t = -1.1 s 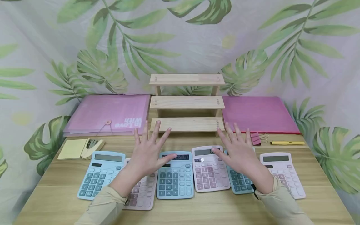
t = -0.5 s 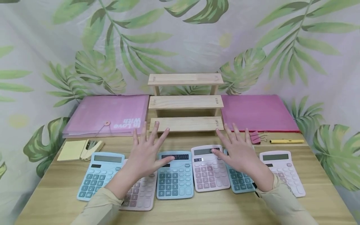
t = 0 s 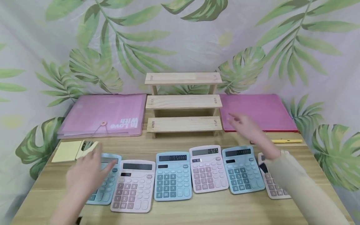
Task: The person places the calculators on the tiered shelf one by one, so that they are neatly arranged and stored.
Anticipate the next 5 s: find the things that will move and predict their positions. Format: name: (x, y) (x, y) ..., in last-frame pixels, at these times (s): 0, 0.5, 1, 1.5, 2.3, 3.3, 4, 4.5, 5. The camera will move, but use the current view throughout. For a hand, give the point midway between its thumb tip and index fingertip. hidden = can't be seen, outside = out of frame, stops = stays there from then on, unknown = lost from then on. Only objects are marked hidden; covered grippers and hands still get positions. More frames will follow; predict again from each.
light blue calculator: (106, 181) (99, 178) (90, 179) (150, 139) (171, 122) stops
pale pink calculator: (134, 186) (134, 186) (134, 186) (134, 186) (134, 186) (134, 186) (126, 186) (153, 158) (203, 131)
left hand: (108, 151) (83, 180) (71, 183) (131, 148) (156, 136) (116, 184) (110, 191) (136, 164) (192, 136)
right hand: (219, 114) (213, 104) stops

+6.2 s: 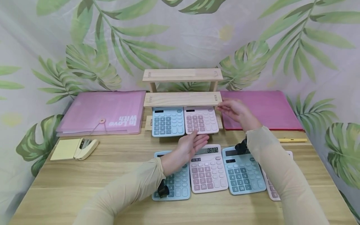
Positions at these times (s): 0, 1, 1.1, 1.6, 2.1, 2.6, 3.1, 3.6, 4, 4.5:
light blue calculator: (177, 180) (177, 180) (171, 176) (163, 173) (163, 107) (166, 99) (167, 100) (168, 97) stops
left hand: (192, 130) (151, 155) (151, 158) (147, 155) (143, 103) (148, 95) (155, 106) (158, 104) (171, 126) (187, 154)

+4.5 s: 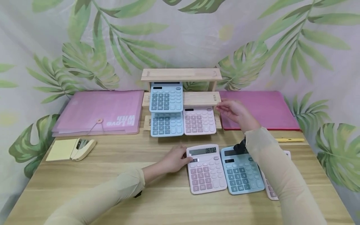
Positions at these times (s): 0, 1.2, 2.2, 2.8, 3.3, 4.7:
pale pink calculator: (206, 169) (204, 99) (203, 98) (203, 96) (202, 95) (199, 96)
left hand: (185, 155) (183, 89) (189, 100) (190, 99) (187, 103) (140, 102)
right hand: (212, 101) (213, 101) (213, 101) (213, 101) (212, 101) (225, 113)

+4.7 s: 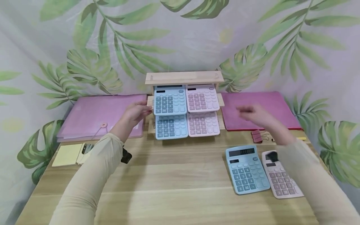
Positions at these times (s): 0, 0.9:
light blue calculator: (247, 169) (234, 168)
right hand: (228, 113) (229, 146)

